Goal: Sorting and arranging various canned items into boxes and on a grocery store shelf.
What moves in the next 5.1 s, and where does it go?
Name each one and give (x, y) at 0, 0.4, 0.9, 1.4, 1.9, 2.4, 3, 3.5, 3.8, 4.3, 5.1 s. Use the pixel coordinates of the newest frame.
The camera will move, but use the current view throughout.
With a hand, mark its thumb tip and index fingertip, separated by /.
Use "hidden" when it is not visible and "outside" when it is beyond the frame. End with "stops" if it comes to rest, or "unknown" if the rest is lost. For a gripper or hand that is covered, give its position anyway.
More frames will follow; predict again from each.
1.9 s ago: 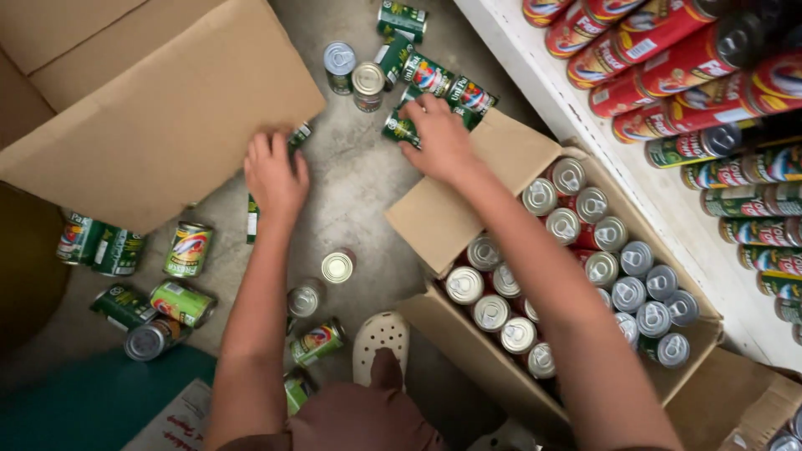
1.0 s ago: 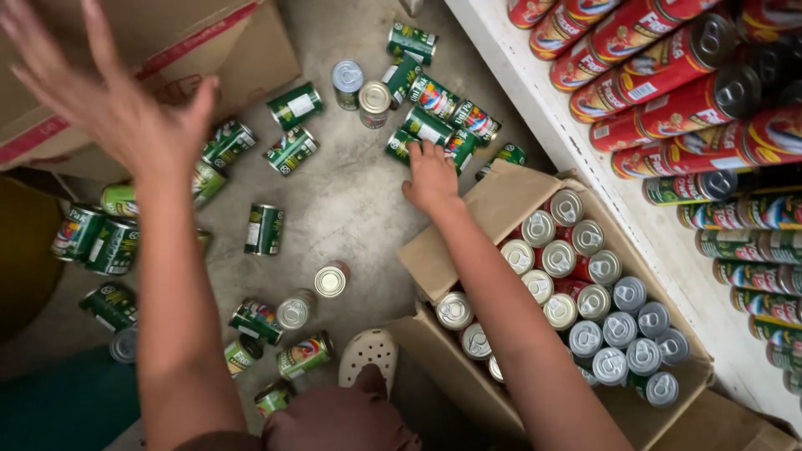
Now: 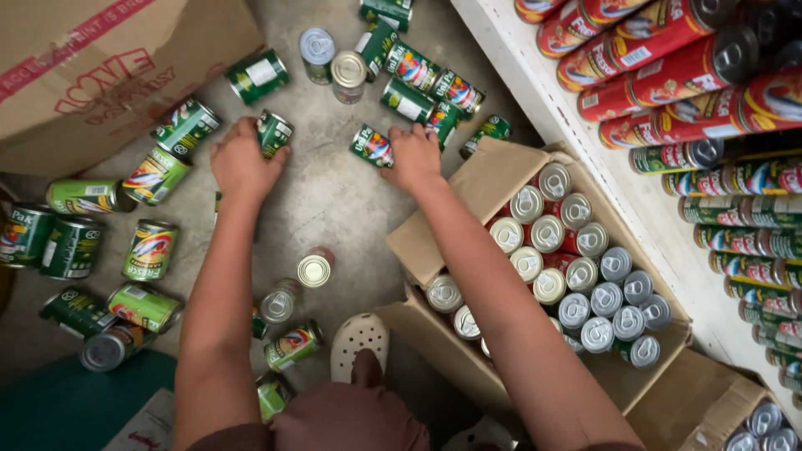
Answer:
green Uni-Pak sardine can: (272, 133) (305, 151) (474, 215) (670, 382) outside (616, 368) (600, 377) (575, 366) (567, 361) stops
green Uni-Pak sardine can: (373, 147) (382, 135) (617, 329) (653, 360) (640, 386) (622, 382) (611, 378) (595, 360) (595, 354) (597, 354) (611, 369)
left hand: (285, 150)/(253, 121) (303, 155)/(300, 129) (456, 187)/(480, 187) (618, 394)/(664, 329) outside/(714, 430) (610, 384)/(632, 323) (586, 397)/(630, 370) (556, 378)/(596, 362) (560, 357)/(583, 355) (567, 362)/(582, 358) unknown
right hand: (385, 173)/(394, 139) (387, 146)/(400, 118) (658, 382)/(590, 310) (700, 390)/(671, 334) (689, 418)/(660, 350) (679, 396)/(631, 344) (605, 406)/(635, 370) (595, 389)/(620, 354) (597, 385)/(624, 348) (595, 383)/(628, 356) (623, 393)/(670, 377)

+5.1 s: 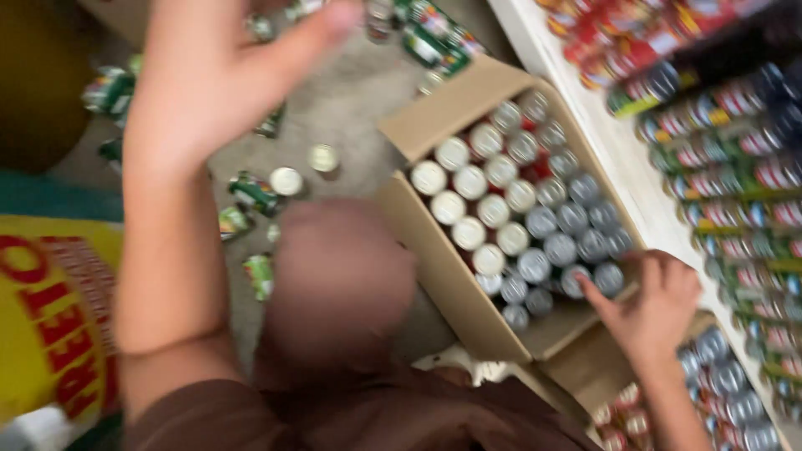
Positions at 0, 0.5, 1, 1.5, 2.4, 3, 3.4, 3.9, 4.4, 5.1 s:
green Uni-Pak sardine can: (268, 121) (265, 112) (293, 124) (349, 124) (382, 100) (365, 115) (371, 117) (363, 117) stops
green Uni-Pak sardine can: (245, 39) (245, 39) (245, 39) (249, 37) (324, 89) (311, 103) (329, 113) (326, 107) (328, 114) (323, 106)
right hand: (579, 278)/(622, 259) (418, 190)/(419, 164) (308, 118)/(320, 107) (365, 98)/(333, 105) (381, 94)/(373, 78) (356, 113)/(374, 93) (367, 104)/(369, 94) (371, 113)/(367, 93) (373, 109)/(369, 90) (366, 111)/(375, 89)

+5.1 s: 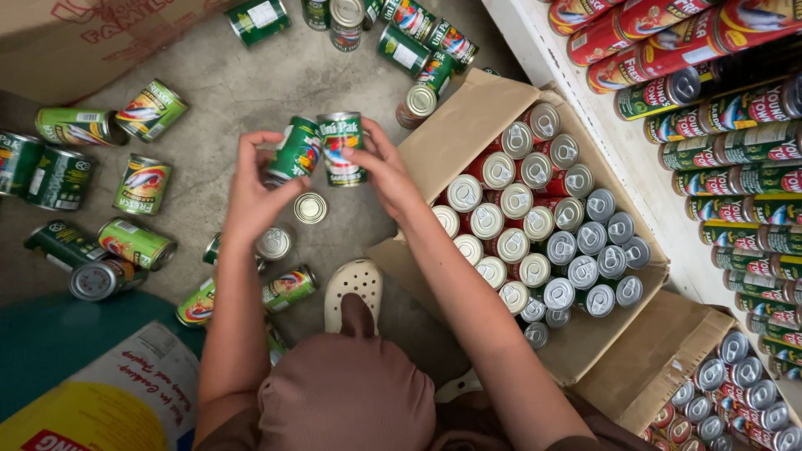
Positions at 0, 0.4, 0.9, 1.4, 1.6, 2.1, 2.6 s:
green Uni-Pak sardine can: (342, 149) (348, 156) (359, 149) (506, 199) (638, 285) (656, 400) (592, 375)
green Uni-Pak sardine can: (294, 152) (296, 164) (310, 152) (427, 186) (561, 245) (592, 354) (546, 359)
left hand: (304, 176)/(271, 135) (271, 129)/(282, 141) (306, 144)/(308, 144) (423, 166)/(417, 155) (554, 229)/(528, 204) (571, 361)/(577, 315) (514, 357)/(550, 337)
right hand: (347, 150)/(350, 116) (359, 149)/(342, 129) (368, 141)/(353, 130) (490, 185)/(486, 129) (596, 264)/(605, 190) (595, 383)/(620, 337) (556, 368)/(572, 338)

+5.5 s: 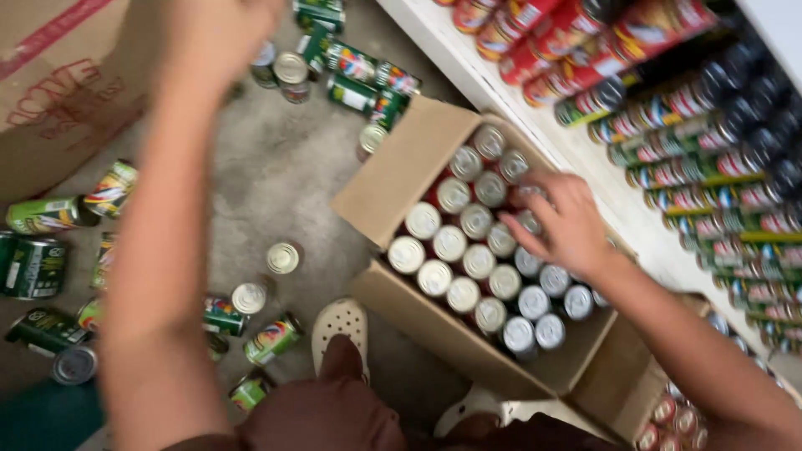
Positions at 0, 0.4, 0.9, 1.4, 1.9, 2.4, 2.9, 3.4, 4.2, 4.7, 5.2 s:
green Uni-Pak sardine can: (263, 58) (263, 58) (257, 88) (332, 90) (449, 173) (478, 204) (508, 260) (563, 339) (568, 361) (579, 384) (560, 368)
green Uni-Pak sardine can: (292, 76) (292, 76) (306, 88) (457, 115) (571, 248) (597, 303) (611, 330) (613, 346) (598, 336) (588, 335) (584, 336)
left hand: (277, 5)/outside (265, 109)/(273, 46) (269, 110)/(258, 69) (310, 107)/(331, 80) (461, 207)/(455, 150) (478, 236)/(476, 179) (509, 282)/(516, 235) (571, 359)/(590, 320) (582, 375)/(598, 343) (590, 404)/(638, 384) (571, 376)/(585, 371)
right hand: (507, 217)/(518, 195) (324, 120)/(311, 74) (307, 112)/(310, 67) (490, 113)/(451, 113) (583, 261)/(570, 239) (593, 323)/(598, 278) (611, 358)/(612, 308) (615, 378)/(622, 328) (594, 362)/(609, 317) (594, 362)/(604, 317) (597, 357)/(607, 322)

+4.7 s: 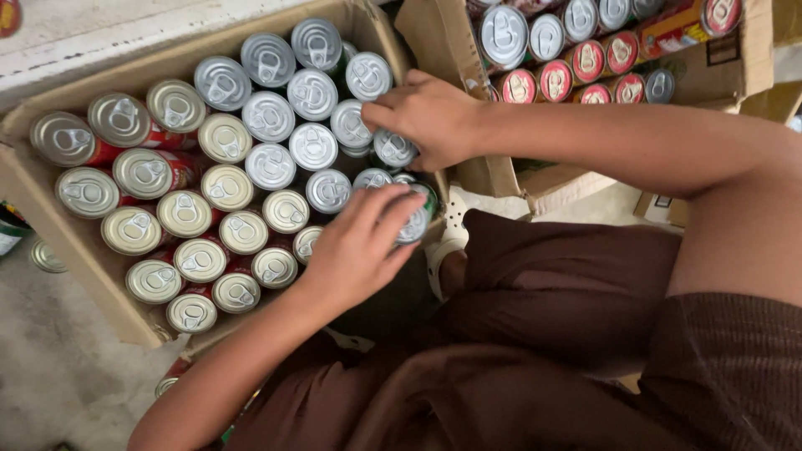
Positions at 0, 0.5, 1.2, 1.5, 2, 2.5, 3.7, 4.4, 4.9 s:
green Uni-Pak sardine can: (411, 215) (417, 189) (378, 197) stops
green Uni-Pak sardine can: (395, 147) (397, 146) (361, 148) stops
green Uni-Pak sardine can: outside outside outside outside (12, 230) outside outside (124, 51) (300, 3)
small red sardine can: (48, 256) (48, 256) (48, 256) (48, 256) (45, 250) outside hidden hidden hidden
left hand: (412, 245)/(415, 195) (405, 211)/(411, 193) (101, 180)/(72, 156) outside (2, 250)/outside outside outside (0, 177)/outside (2, 234)/outside
right hand: (418, 167)/(375, 126) (419, 156)/(384, 124) (412, 169)/(338, 124) (179, 223)/(132, 193) (60, 257)/(8, 235) outside outside (144, 109)/(74, 28) (307, 48)/outside

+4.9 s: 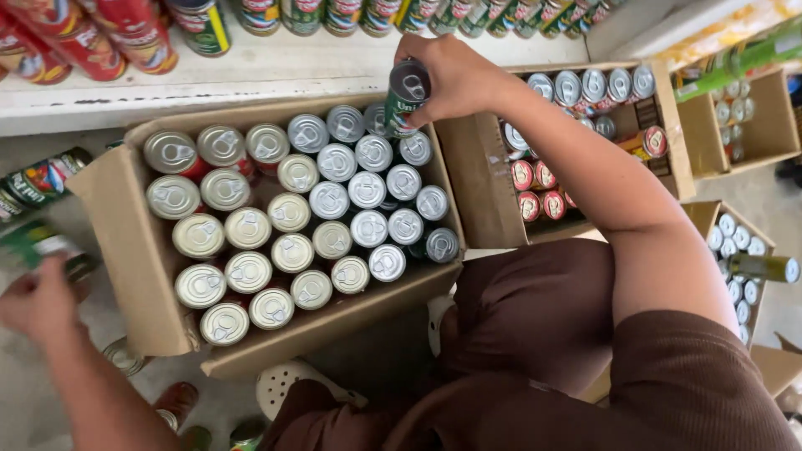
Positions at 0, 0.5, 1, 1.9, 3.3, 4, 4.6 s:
green Uni-Pak sardine can: (406, 99) (398, 112) (373, 105) (328, 169) (334, 98) (368, 106) (393, 121)
green Uni-Pak sardine can: (48, 248) (10, 232) (223, 189) (323, 191) (323, 191) (323, 191) hidden
left hand: (57, 258)/(44, 271) outside (236, 213)/(200, 150) (349, 189)/(312, 145) (356, 112)/(316, 71) (379, 122)/(357, 76) (378, 123)/(381, 93)
right hand: (409, 127)/(403, 71) (418, 127)/(402, 92) (383, 133)/(371, 83) (364, 141)/(338, 108) (405, 143)/(377, 111) (426, 150)/(380, 140) (419, 145)/(392, 142)

